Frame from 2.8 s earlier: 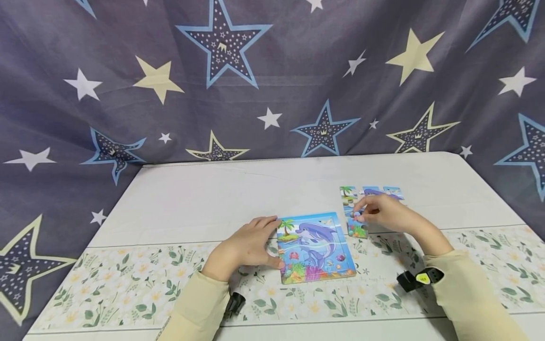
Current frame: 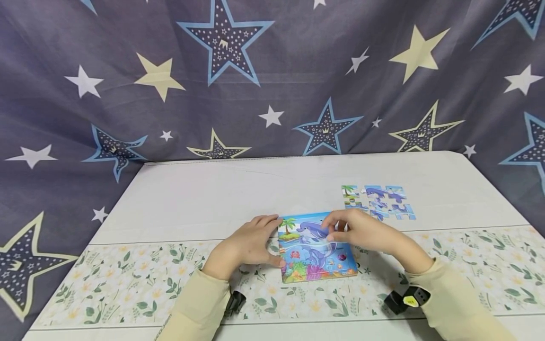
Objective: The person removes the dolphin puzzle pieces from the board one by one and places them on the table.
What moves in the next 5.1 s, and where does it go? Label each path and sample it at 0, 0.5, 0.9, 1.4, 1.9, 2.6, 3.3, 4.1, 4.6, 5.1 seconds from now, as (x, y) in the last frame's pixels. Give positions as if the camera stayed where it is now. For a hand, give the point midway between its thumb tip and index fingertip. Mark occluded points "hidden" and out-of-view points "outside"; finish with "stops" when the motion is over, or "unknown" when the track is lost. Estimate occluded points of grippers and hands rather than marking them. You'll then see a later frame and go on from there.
puzzle piece with pink coral and dolphin tail: (317, 265) (317, 265) (317, 265) (317, 265) (316, 265) (316, 265) (315, 263) (317, 264) (331, 251) (347, 237)
right hand: (319, 234) (312, 243) (310, 251) (309, 258) (308, 261) (308, 261) (308, 260) (306, 255) (318, 241) (337, 228)

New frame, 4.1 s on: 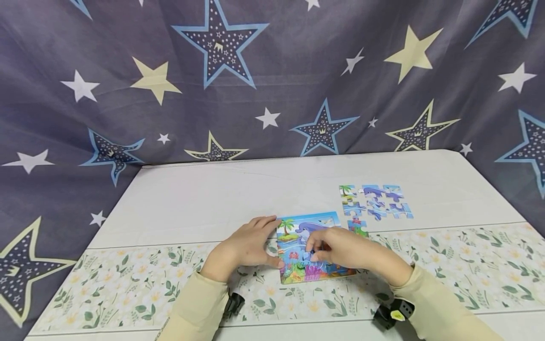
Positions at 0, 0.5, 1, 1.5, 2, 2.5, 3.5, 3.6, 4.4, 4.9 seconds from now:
puzzle piece with pink coral and dolphin tail: (315, 264) (328, 251) (344, 237) (359, 227) (369, 223) (380, 223) stops
right hand: (304, 255) (316, 241) (334, 228) (347, 219) (357, 214) (367, 214) (371, 222) (372, 222) (362, 217) (345, 229)

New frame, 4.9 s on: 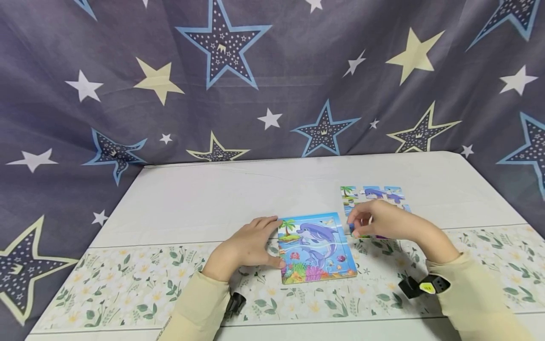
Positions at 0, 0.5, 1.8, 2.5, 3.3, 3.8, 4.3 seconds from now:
blue corner puzzle piece with small fish: (342, 262) (342, 262) (342, 261) (342, 261) (341, 260) (339, 258) (346, 246)
right hand: (345, 230) (331, 244) (327, 260) (325, 260) (324, 259) (325, 255) (334, 241)

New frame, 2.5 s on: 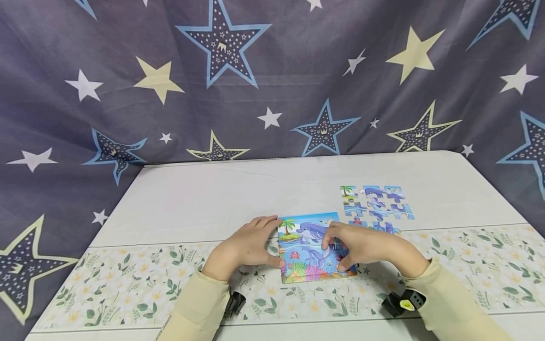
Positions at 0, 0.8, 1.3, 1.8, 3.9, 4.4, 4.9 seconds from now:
blue corner puzzle piece with small fish: (341, 260) (340, 259) (338, 257) (345, 246) (395, 217) (406, 219) (410, 225)
right hand: (324, 259) (324, 259) (325, 255) (334, 240) (383, 205) (392, 207) (397, 212)

